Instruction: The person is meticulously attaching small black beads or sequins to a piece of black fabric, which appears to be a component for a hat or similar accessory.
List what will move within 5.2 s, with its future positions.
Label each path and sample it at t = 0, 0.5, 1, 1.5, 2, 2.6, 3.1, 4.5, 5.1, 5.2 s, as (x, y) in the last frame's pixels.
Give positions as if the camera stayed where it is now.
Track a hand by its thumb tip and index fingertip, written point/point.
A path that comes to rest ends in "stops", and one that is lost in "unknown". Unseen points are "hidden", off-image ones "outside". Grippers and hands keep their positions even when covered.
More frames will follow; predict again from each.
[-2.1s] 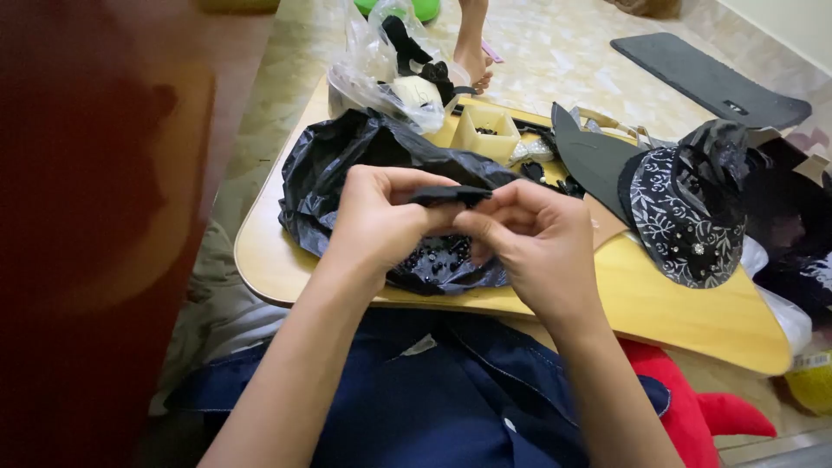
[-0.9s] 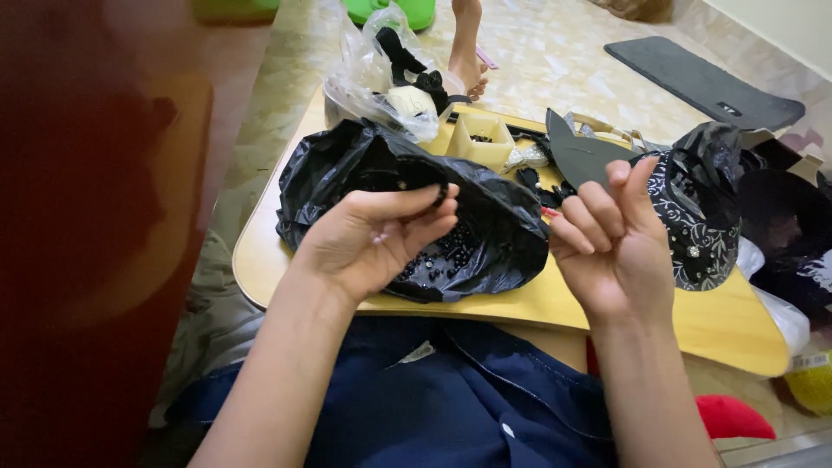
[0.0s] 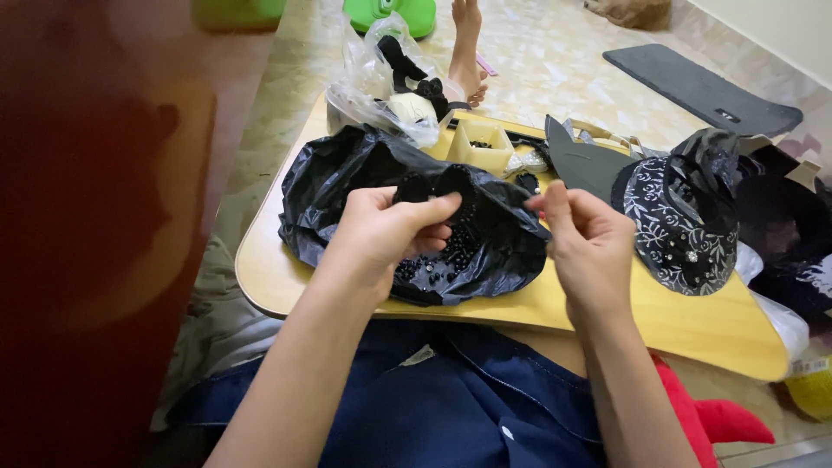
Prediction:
black beaded fabric flower: (435, 194) (455, 206) (460, 206) (453, 199) (452, 197) (455, 198) (457, 199) stops
left hand: (453, 202)/(440, 210) (477, 216)/(474, 222) (486, 216)/(488, 221) (474, 209)/(476, 215) (476, 208)/(476, 215) (481, 213)/(479, 215) (484, 215)/(481, 220) (483, 218)/(479, 221) (489, 220)/(486, 227) (489, 221)/(485, 226)
right hand: (550, 181)/(528, 203) (489, 189)/(486, 199) (501, 188)/(498, 199) (503, 222)/(499, 212) (495, 223)/(495, 212) (496, 222)/(499, 216) (498, 224)/(501, 215) stops

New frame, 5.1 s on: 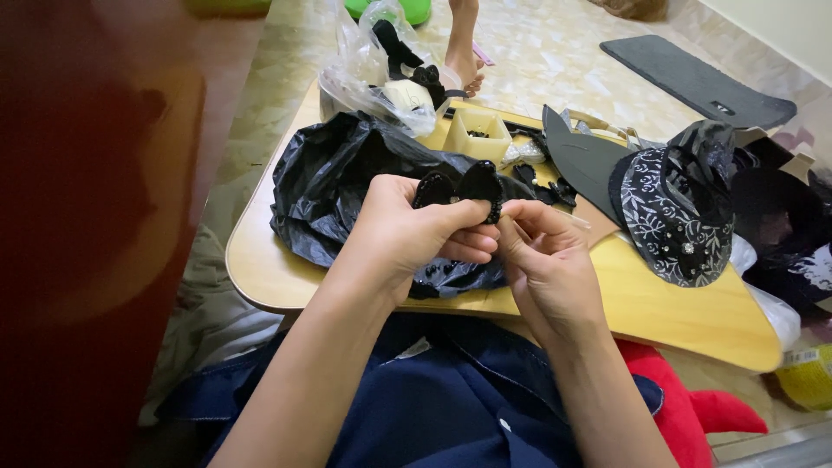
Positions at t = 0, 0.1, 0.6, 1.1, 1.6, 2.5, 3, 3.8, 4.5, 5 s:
black beaded fabric flower: (458, 191) (458, 191) (460, 193) (458, 193) (456, 192) (459, 194) (463, 197) (447, 194) (367, 175) (414, 178)
threaded sewing needle: (499, 214) (499, 214) (503, 216) (500, 216) (497, 219) (498, 220) (504, 222) (473, 205) (464, 201) (457, 198)
left hand: (485, 211)/(482, 218) (485, 212)/(481, 217) (486, 210)/(483, 220) (482, 211)/(480, 220) (480, 211)/(479, 217) (482, 215)/(478, 223) (486, 218)/(484, 225) (464, 207)/(465, 222) (387, 187)/(388, 200) (433, 190)/(431, 202)
right hand: (497, 219)/(498, 210) (498, 220)/(499, 210) (494, 226)/(498, 212) (496, 225)/(500, 213) (497, 227)/(499, 217) (499, 225)/(498, 215) (502, 230)/(505, 216) (485, 215)/(486, 203) (561, 182)/(561, 184) (470, 211)/(467, 220)

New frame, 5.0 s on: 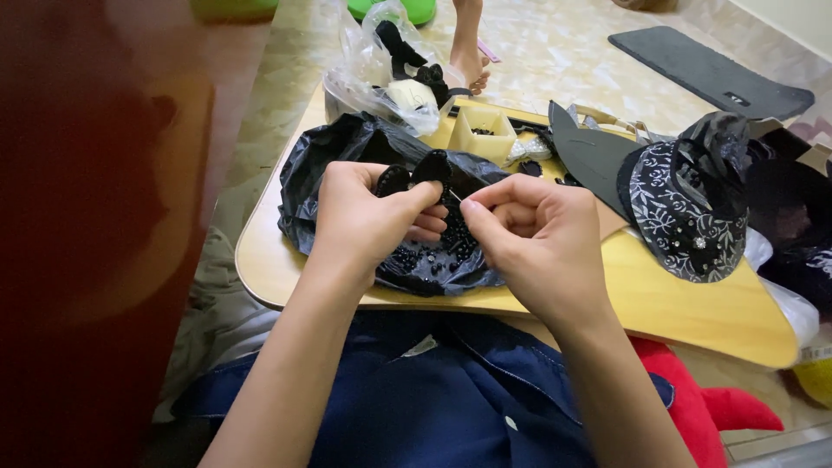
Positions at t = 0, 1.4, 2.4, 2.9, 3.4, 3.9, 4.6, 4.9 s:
black beaded fabric flower: (415, 179) (425, 176) (436, 181) (439, 192) (439, 198) (441, 224) (422, 232) (460, 181)
threaded sewing needle: (456, 198) (464, 191) (470, 191) (479, 197) (481, 196) hidden hidden hidden
left hand: (433, 191)/(432, 202) (444, 189)/(445, 203) (462, 190)/(450, 223) (462, 207)/(447, 225) (459, 217)/(447, 233) (458, 247)/(443, 263) (442, 258)/(419, 273) (436, 176)/(449, 223)
right hand: (470, 211)/(467, 219) (469, 209)/(466, 213) (481, 201)/(496, 187) (468, 228)/(479, 172) (478, 213)/(467, 182) (568, 153)/(557, 167) (448, 220)/(455, 221) (486, 165)/(493, 183)

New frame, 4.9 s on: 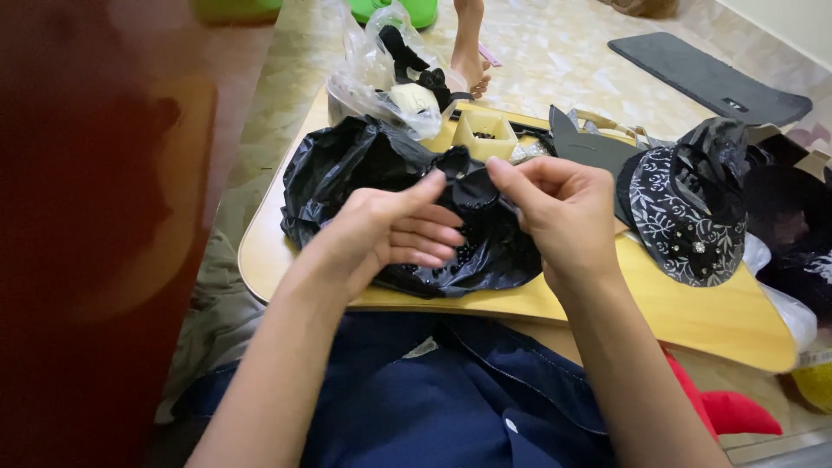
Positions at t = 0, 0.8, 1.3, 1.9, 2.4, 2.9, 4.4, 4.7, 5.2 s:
black beaded fabric flower: (464, 179) (474, 163) (477, 168) (432, 206) (449, 219) (432, 208) (356, 215) stops
left hand: (440, 174)/(452, 222) (483, 215)/(479, 215) (488, 218)/(485, 215) (429, 239)/(416, 233) (435, 250)/(434, 250) (421, 241)/(410, 234) (333, 236)/(325, 232) stops
right hand: (489, 164)/(497, 182) (504, 161)/(510, 184) (507, 172)/(510, 196) (572, 178)/(545, 186) (576, 165)/(550, 170) (563, 163)/(536, 168) (441, 263)/(439, 258) stops

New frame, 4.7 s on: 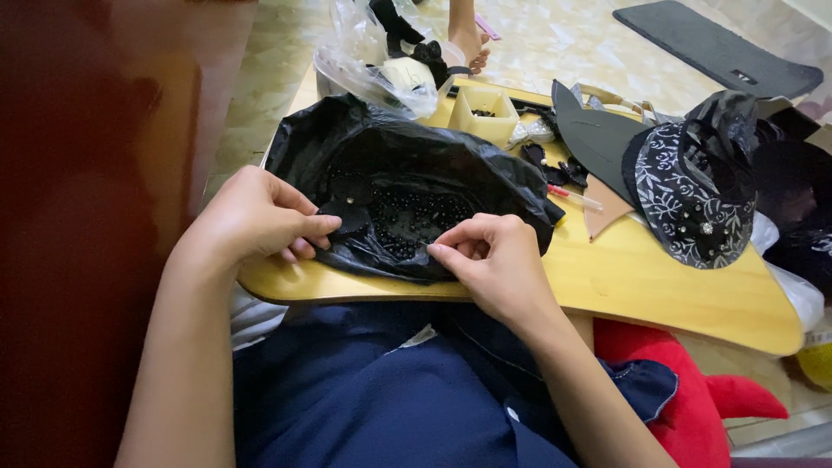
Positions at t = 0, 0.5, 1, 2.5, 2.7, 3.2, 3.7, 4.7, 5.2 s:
black beaded fabric flower: (350, 205) (349, 204) (367, 200) (367, 200) (367, 200) (367, 200) (367, 200) hidden hidden
threaded sewing needle: (422, 247) (422, 247) hidden (507, 194) (516, 181) (470, 191) (471, 189) (468, 193) (466, 195)
left hand: (325, 230)/(319, 224) (328, 231)/(319, 224) (348, 202)/(340, 189) (410, 191)/(416, 180) (404, 187)/(410, 175) (435, 167)/(444, 175) (458, 163)/(472, 175) (450, 154)/(451, 168) (397, 279)/(397, 256)
right hand: (439, 256)/(437, 251) (440, 257)/(436, 251) (433, 251)/(425, 230) (518, 169)/(512, 172) (533, 169)/(523, 170) (477, 192)/(472, 194) (484, 196)/(481, 200) (494, 187)/(489, 171) (476, 197)/(468, 200)

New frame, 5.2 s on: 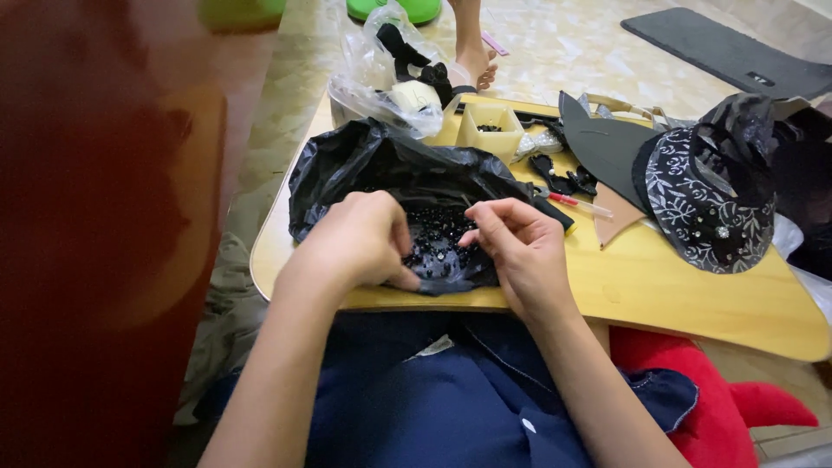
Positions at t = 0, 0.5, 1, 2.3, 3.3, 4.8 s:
left hand: (403, 285)/(404, 263) (416, 232)/(424, 237) (429, 250)/(432, 248) (454, 194)/(448, 189) (437, 230)/(439, 228) (456, 190)/(452, 184)

